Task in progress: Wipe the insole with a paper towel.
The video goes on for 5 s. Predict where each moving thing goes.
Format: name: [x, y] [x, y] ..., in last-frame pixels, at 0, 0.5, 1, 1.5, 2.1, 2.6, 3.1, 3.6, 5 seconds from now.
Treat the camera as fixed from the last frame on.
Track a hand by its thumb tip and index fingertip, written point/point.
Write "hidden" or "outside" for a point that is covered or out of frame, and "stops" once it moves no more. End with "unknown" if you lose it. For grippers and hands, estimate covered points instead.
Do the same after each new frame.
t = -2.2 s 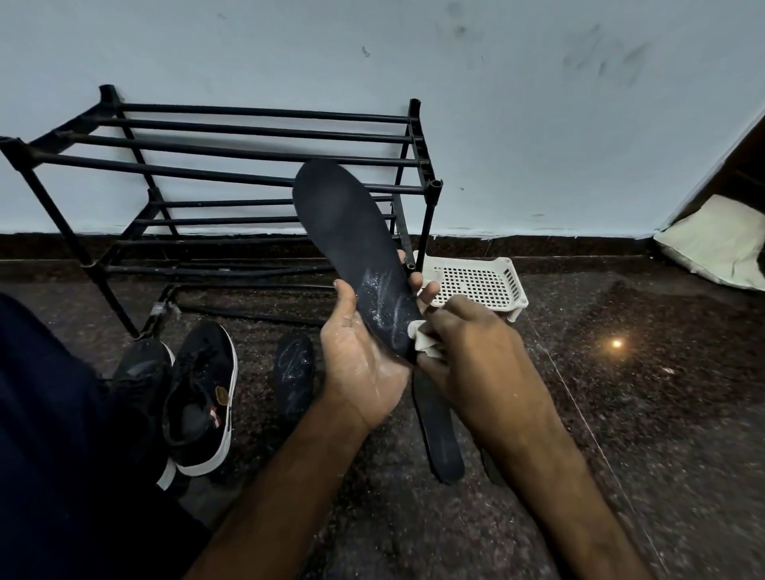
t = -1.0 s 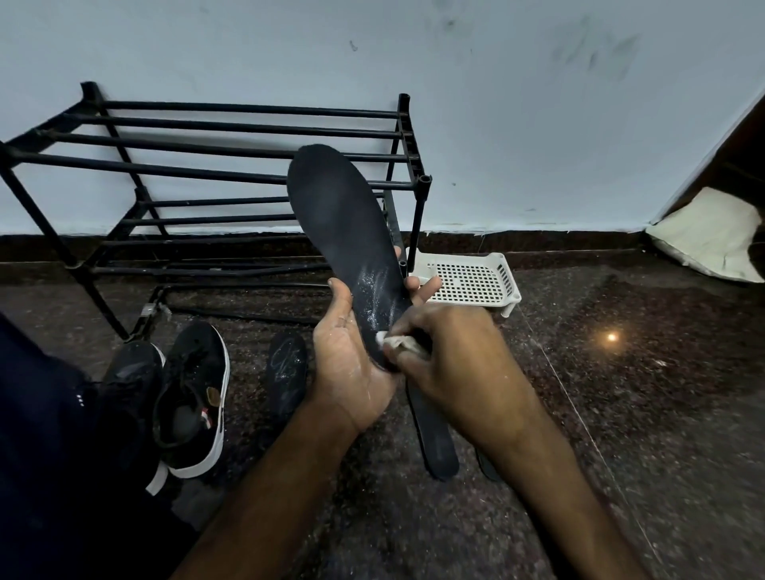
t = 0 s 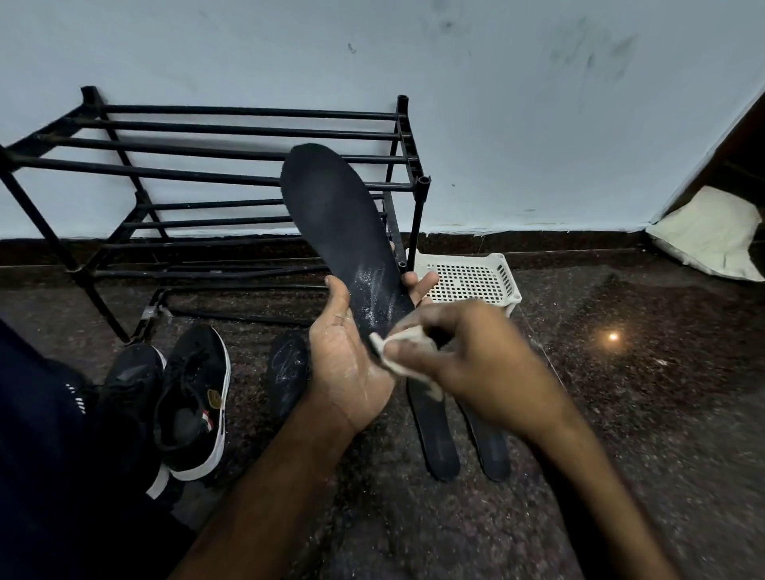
black insole: [350, 249] [363, 241] [356, 252] [368, 256] [397, 300] [396, 302] [406, 309] [408, 312] [404, 305]
white paper towel: [404, 350] [413, 323] [393, 328] [421, 311] [423, 310] [421, 321] [425, 315] [431, 313] [456, 296]
left hand: [338, 273]/[419, 270] [350, 273]/[429, 266] [351, 277]/[431, 273] [357, 284]/[440, 282] [373, 292]/[439, 298] [373, 292]/[436, 300] [380, 298]/[444, 306] [380, 299]/[442, 305] [382, 295]/[427, 300]
right hand: [387, 346]/[387, 341] [411, 329]/[407, 321] [385, 329]/[384, 322] [417, 315]/[419, 306] [422, 313]/[426, 308] [415, 327]/[417, 321] [423, 322]/[426, 315] [428, 319]/[430, 312] [431, 299]/[442, 286]

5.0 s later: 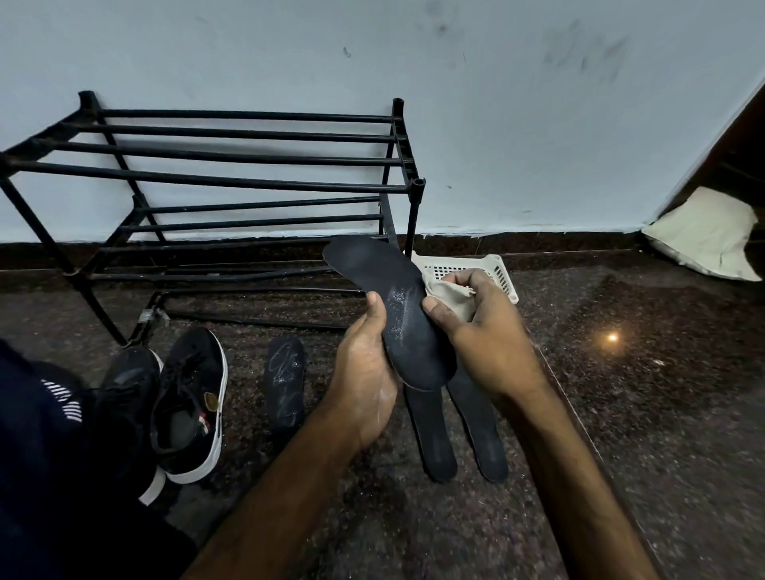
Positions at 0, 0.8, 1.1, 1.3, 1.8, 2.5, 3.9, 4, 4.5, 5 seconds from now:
black insole: [398, 306] [376, 303] [371, 296] [370, 294] [382, 298] [385, 293] [402, 306] [412, 311] [395, 297] [394, 303]
white paper towel: [449, 297] [425, 300] [454, 289] [446, 288] [402, 294] [393, 312] [418, 313] [417, 301] [394, 339] [399, 374]
left hand: [376, 296]/[421, 300] [348, 281]/[415, 281] [340, 281]/[407, 283] [344, 281]/[408, 286] [362, 289]/[423, 293] [349, 293]/[422, 291] [375, 296]/[439, 301] [386, 302]/[444, 308] [367, 296]/[423, 298] [369, 298]/[419, 301]
right hand: [425, 300]/[436, 286] [428, 280]/[443, 268] [465, 285]/[450, 270] [446, 322]/[435, 271] [404, 303]/[416, 289] [399, 326]/[388, 316] [419, 323]/[417, 318] [419, 312]/[412, 306] [398, 345]/[387, 340] [391, 371]/[383, 367]

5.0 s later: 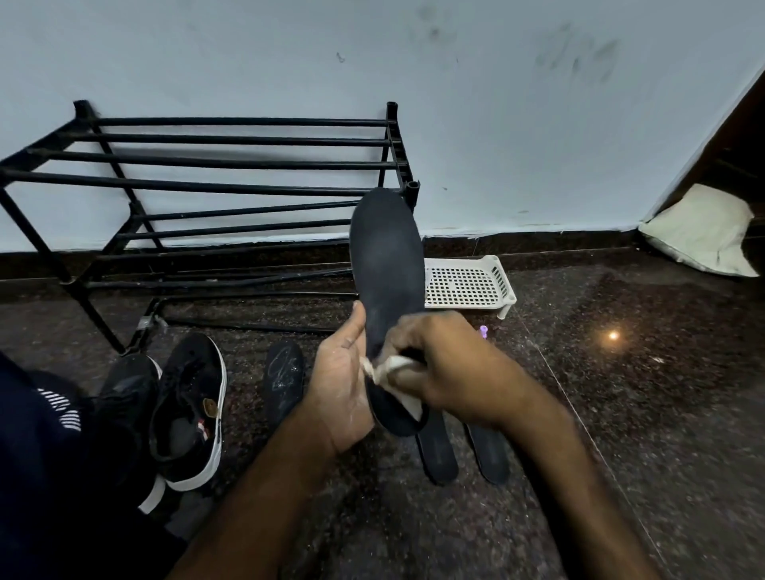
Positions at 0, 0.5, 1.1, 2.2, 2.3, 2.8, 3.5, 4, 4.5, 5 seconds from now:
black insole: [390, 306] [393, 303] [407, 321] [388, 331] [397, 340] [366, 349] [363, 408] [378, 406] [374, 414] [374, 414]
white paper towel: [394, 377] [391, 325] [415, 296] [411, 375] [427, 302] [404, 469] [442, 415] [440, 417] [416, 419] [398, 425]
left hand: [365, 301]/[415, 303] [378, 303]/[417, 306] [374, 310]/[418, 306] [362, 314]/[411, 314] [373, 319]/[414, 313] [333, 326]/[376, 326] [347, 388]/[362, 397] [374, 372]/[365, 358] [413, 383]/[412, 394] [379, 368]/[380, 385]
right hand: [386, 374]/[379, 370] [390, 336]/[381, 328] [419, 309]/[409, 297] [406, 369]/[393, 359] [423, 305]/[413, 289] [390, 463]/[381, 452] [434, 401]/[468, 422] [433, 386]/[463, 423] [426, 378]/[400, 420] [404, 422]/[396, 428]

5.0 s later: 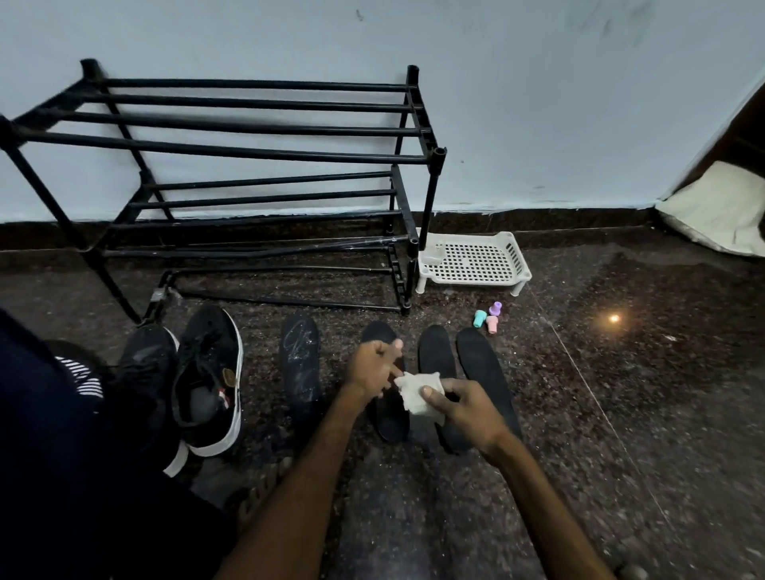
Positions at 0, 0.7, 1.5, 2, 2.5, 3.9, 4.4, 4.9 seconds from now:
white paper towel: [418, 395] [426, 430] [496, 379] [578, 397] [600, 403] [609, 321] [573, 390] outside
black insole with white scribble marks: [300, 373] [301, 373] [483, 322] [602, 371] [647, 382] [684, 341] [636, 311] outside
left hand: [398, 340]/[398, 357] [293, 382]/[281, 400] [436, 347]/[438, 329] [523, 293]/[536, 313] [541, 261]/[564, 297] [551, 226]/[624, 256] [516, 201]/[598, 221] [618, 247]/[696, 291]
right hand: [425, 392]/[417, 397] [428, 432]/[428, 424] [509, 354]/[489, 359] [572, 356]/[551, 366] [596, 357]/[575, 375] [630, 342]/[616, 315] [593, 413]/[574, 404] outside

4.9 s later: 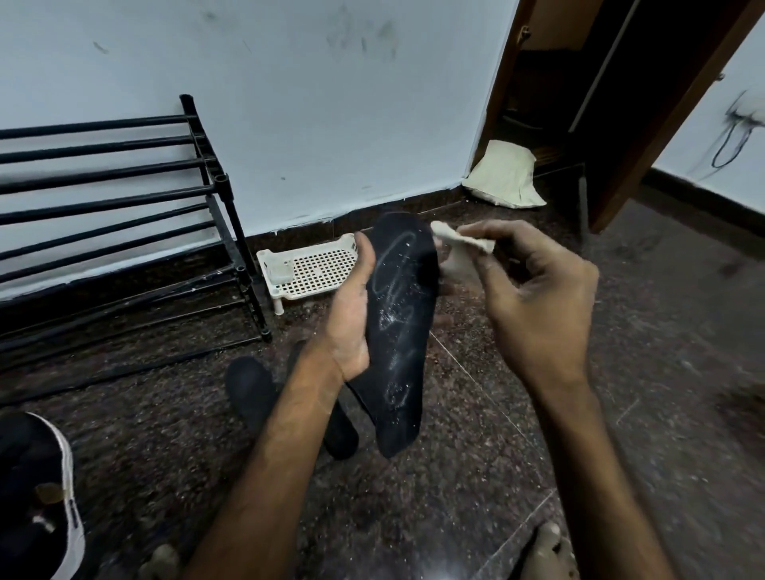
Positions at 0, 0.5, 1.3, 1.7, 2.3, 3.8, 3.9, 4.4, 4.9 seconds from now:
white paper towel: [460, 249] [433, 291] [464, 388] [469, 312] [516, 265] [391, 267] [417, 263] [416, 254] [372, 257]
black insole with white scribble marks: [397, 329] [384, 321] [371, 321] [406, 357] [415, 365] [377, 363] [382, 366] [389, 372] [383, 376]
left hand: [368, 237]/[439, 256] [334, 232]/[413, 239] [333, 229]/[402, 241] [397, 264]/[454, 293] [406, 258]/[461, 287] [345, 242]/[420, 259] [356, 248]/[427, 270] [365, 255]/[430, 278] [357, 253]/[414, 268]
right hand: [470, 255]/[469, 228] [448, 304]/[435, 289] [465, 371]/[455, 365] [478, 309]/[463, 303] [520, 255]/[524, 237] [399, 277]/[389, 248] [419, 270]/[418, 247] [422, 264]/[422, 247] [381, 270]/[373, 249]

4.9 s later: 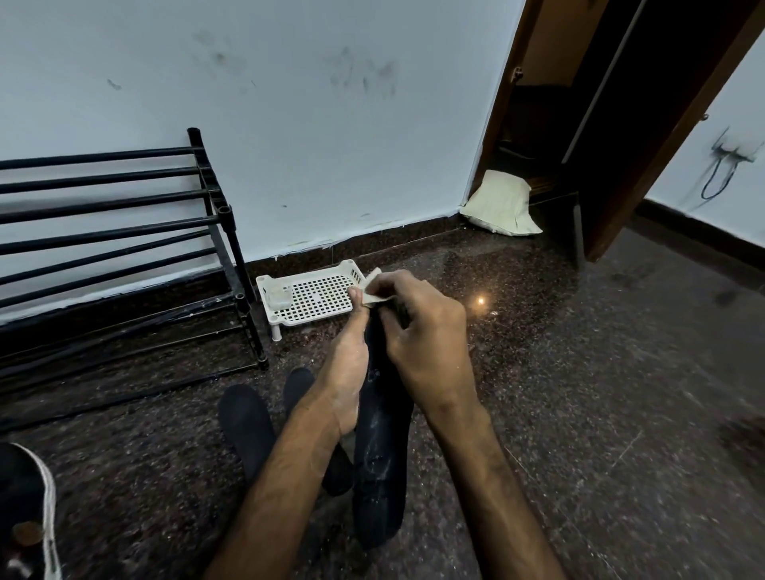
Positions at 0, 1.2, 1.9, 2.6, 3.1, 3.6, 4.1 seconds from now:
white paper towel: [373, 292] [377, 293] [444, 281] [400, 299] [387, 325] [408, 312] [402, 311]
left hand: [358, 287]/[414, 301] [350, 288]/[409, 303] [349, 286]/[416, 307] [359, 293]/[422, 313] stops
right hand: [382, 305]/[374, 284] [389, 306]/[379, 288] [437, 285]/[442, 274] [402, 304]/[397, 290] [386, 323]/[378, 315] [403, 310]/[401, 305] [399, 311]/[399, 308]

